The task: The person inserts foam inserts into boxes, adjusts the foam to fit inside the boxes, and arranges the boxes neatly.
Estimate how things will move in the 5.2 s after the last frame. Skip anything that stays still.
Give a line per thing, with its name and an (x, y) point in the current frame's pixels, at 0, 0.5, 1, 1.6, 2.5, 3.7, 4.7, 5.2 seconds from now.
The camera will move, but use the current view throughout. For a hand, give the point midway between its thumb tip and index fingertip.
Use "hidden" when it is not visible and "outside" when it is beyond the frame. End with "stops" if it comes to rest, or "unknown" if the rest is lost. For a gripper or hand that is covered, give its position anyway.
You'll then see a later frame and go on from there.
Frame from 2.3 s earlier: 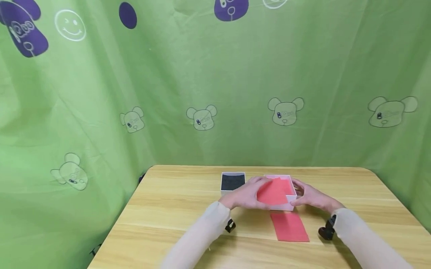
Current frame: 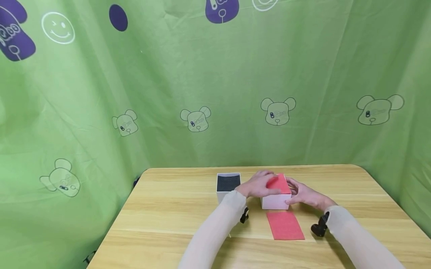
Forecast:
left hand: (289, 182) (292, 182) (294, 184) (295, 185) (295, 187) (279, 186) (277, 186) (274, 185)

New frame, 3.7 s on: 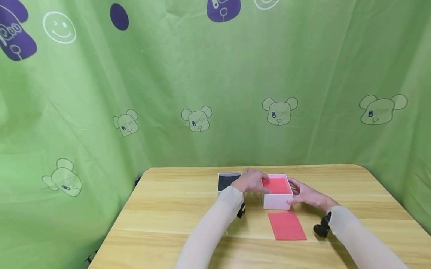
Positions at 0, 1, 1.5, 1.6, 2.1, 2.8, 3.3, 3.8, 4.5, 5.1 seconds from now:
red foam sheet: (287, 226) (287, 226) (287, 226) (287, 226) (287, 226) (286, 225) (285, 226) (285, 228) (273, 222) (268, 197)
left hand: (281, 186) (279, 186) (275, 185) (275, 186) (282, 214) (290, 226) (287, 226) (289, 225) (279, 219) (271, 197)

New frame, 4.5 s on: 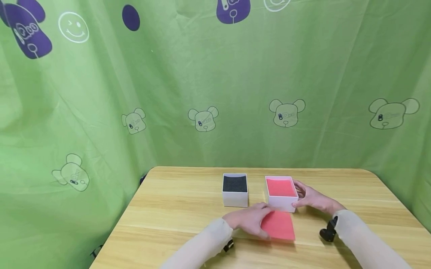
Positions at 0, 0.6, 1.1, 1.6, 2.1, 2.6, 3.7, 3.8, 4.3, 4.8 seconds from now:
red foam sheet: (277, 225) (273, 199) (275, 189) (280, 186) (282, 185) stops
left hand: (284, 222) (277, 199) (279, 189) (283, 185) (286, 184) stops

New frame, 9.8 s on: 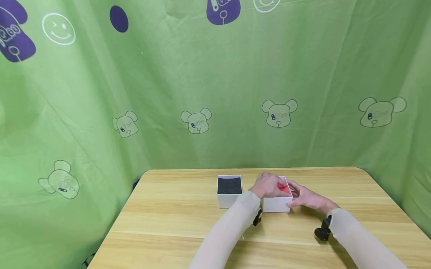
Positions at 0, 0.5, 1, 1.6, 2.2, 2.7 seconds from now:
left hand: (298, 191) (298, 190) (289, 188) (281, 188) (279, 187) unknown

